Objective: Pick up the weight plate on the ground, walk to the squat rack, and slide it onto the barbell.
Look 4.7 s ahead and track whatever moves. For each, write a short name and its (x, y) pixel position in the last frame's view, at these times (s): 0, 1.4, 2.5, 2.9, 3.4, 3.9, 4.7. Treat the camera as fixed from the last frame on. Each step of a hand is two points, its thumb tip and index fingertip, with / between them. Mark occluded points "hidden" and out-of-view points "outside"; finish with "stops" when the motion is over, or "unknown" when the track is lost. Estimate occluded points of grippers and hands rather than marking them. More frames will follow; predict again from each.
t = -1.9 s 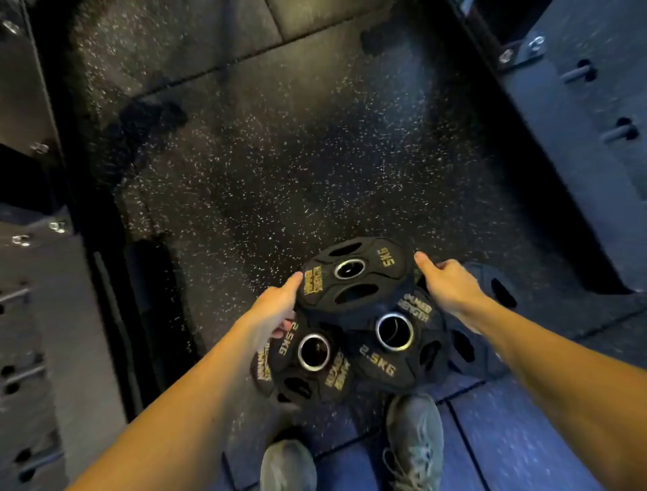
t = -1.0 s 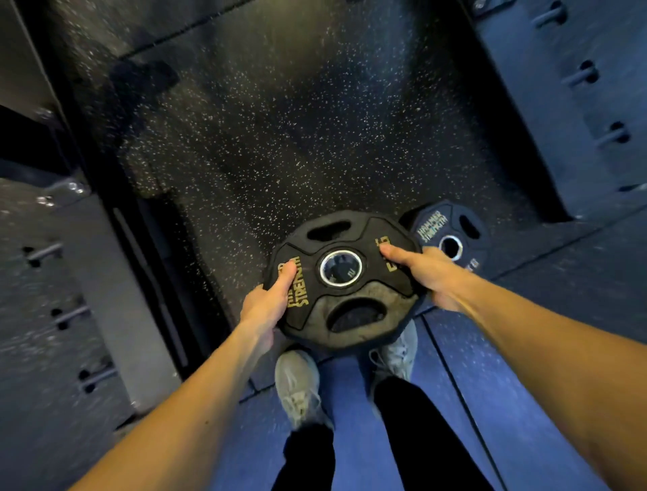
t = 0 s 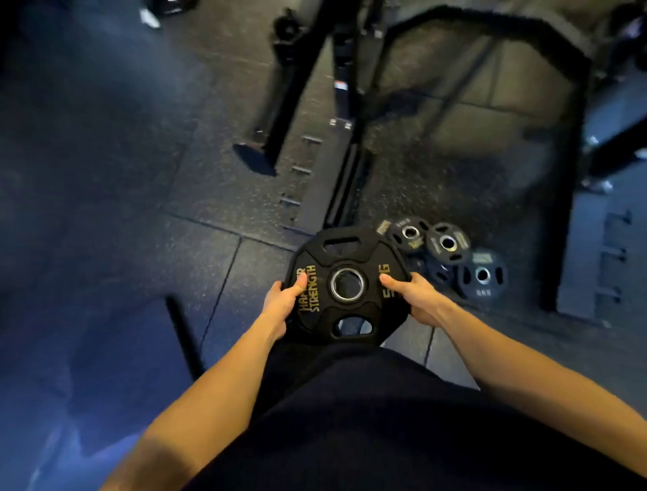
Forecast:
black 5 kg weight plate: (348, 285) (65, 46) outside outside outside outside outside
left hand: (303, 272)/(287, 283) (21, 34)/(29, 50) outside outside outside outside outside
right hand: (370, 275)/(377, 275) (65, 12)/(116, 37) outside outside outside outside outside

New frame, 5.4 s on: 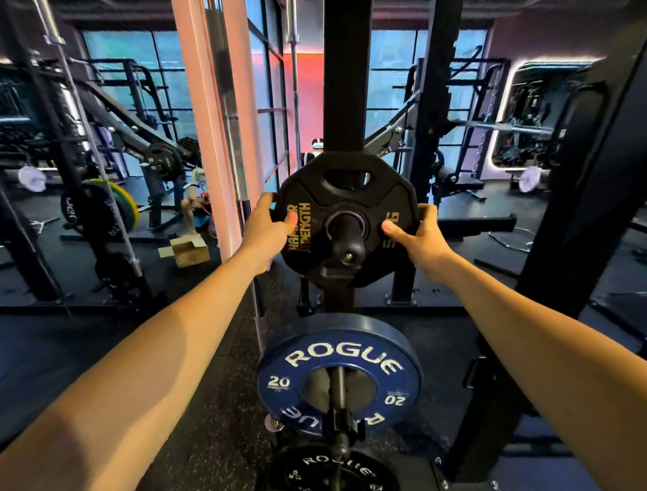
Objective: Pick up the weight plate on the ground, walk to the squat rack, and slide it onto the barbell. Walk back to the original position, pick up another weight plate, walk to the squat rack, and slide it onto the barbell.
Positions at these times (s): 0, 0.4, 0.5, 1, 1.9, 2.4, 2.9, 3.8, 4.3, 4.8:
black 5 kg weight plate: (347, 221) (343, 202) (344, 202) (342, 202) hidden hidden hidden hidden hidden hidden
left hand: (295, 210)/(287, 200) (301, 198)/(295, 191) (301, 199)/(294, 190) (341, 303)/(321, 294) outside outside outside outside outside outside
right hand: (384, 221)/(405, 212) (375, 206)/(390, 199) (375, 208)/(390, 201) (411, 305)/(431, 300) outside outside outside outside outside outside

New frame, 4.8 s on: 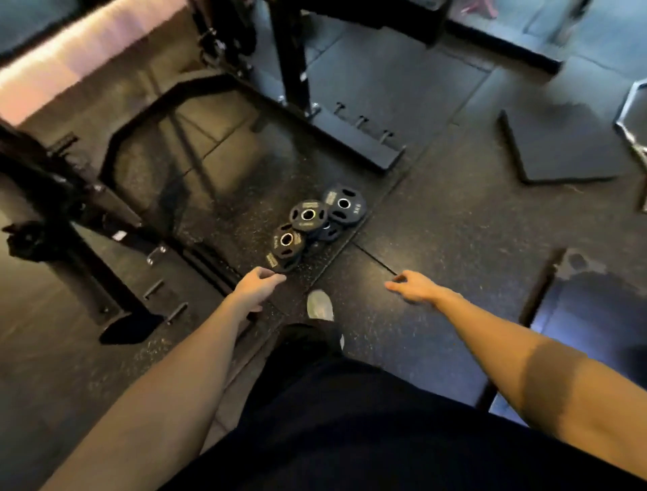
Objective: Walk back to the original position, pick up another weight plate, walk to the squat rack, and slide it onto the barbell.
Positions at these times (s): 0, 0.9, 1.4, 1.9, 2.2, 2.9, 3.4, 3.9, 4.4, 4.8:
black 2.5 kg weight plate: (308, 215) (308, 215) (308, 219) (303, 196) (295, 165) (269, 207) (254, 367) outside outside outside
left hand: (285, 271)/(276, 273) (278, 200)/(274, 202) (293, 215)/(289, 215) (284, 199)/(277, 200) (272, 169)/(264, 174) (260, 234)/(257, 249) (259, 419)/(267, 432) outside outside outside
right hand: (381, 278)/(391, 287) (317, 194)/(326, 199) (324, 218)/(331, 218) (317, 186)/(325, 185) (313, 152)/(321, 152) (261, 180)/(262, 177) (223, 351)/(221, 342) outside/(78, 488) outside outside

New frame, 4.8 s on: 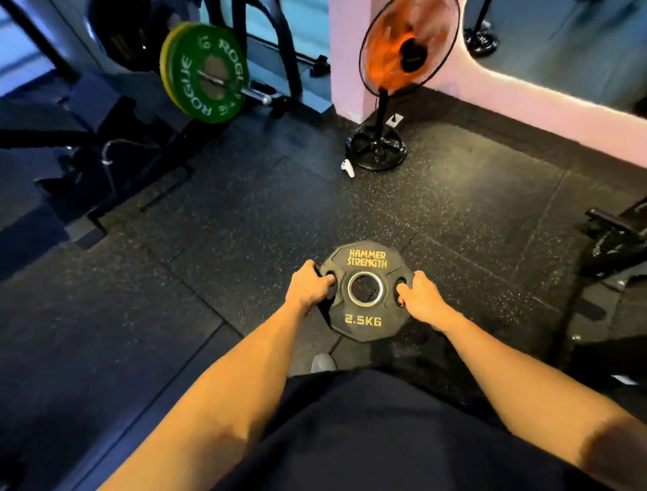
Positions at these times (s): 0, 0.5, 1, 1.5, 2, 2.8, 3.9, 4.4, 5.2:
black 2.5 kg weight plate: (365, 290) (379, 166) (418, 97) (474, 50) (558, 46) outside hidden hidden hidden
left hand: (332, 272)/(320, 271) (356, 150)/(347, 151) (401, 77)/(395, 79) (465, 32)/(460, 34) (567, 26)/(563, 29) outside unknown
right hand: (399, 281)/(407, 283) (406, 164)/(411, 167) (443, 90)/(450, 98) (494, 48)/(498, 59) (579, 51)/(579, 65) outside unknown

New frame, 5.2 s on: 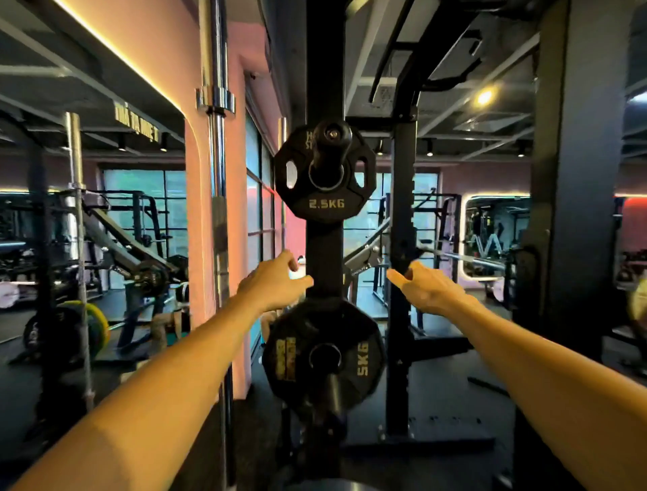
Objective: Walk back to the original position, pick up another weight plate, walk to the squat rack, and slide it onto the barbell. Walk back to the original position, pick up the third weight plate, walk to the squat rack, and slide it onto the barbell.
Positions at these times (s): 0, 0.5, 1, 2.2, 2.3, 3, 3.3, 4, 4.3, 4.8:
left hand: (319, 282)/(302, 278) outside unknown
right hand: (391, 278)/(414, 291) outside unknown

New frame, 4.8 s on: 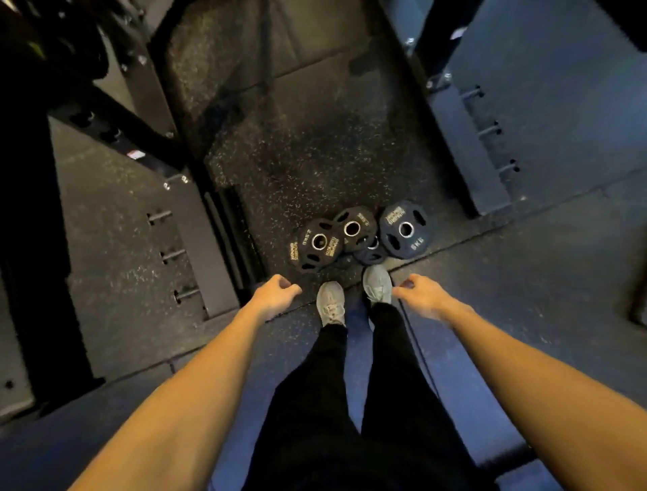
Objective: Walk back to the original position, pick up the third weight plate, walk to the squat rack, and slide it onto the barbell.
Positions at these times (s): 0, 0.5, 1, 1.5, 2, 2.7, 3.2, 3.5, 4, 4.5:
black 2.5 kg weight plate: (319, 242) (319, 242) (321, 241) (322, 254) (304, 270) (272, 425) outside outside outside outside
left hand: (301, 284)/(291, 286) (304, 259)/(297, 263) (310, 259)/(297, 256) (299, 266)/(291, 260) (268, 297)/(253, 290) outside outside outside outside outside
right hand: (389, 285)/(398, 287) (329, 227)/(336, 227) (328, 224)/(332, 220) (339, 239)/(347, 236) (341, 254)/(352, 245) (272, 379)/(280, 353) outside outside outside outside

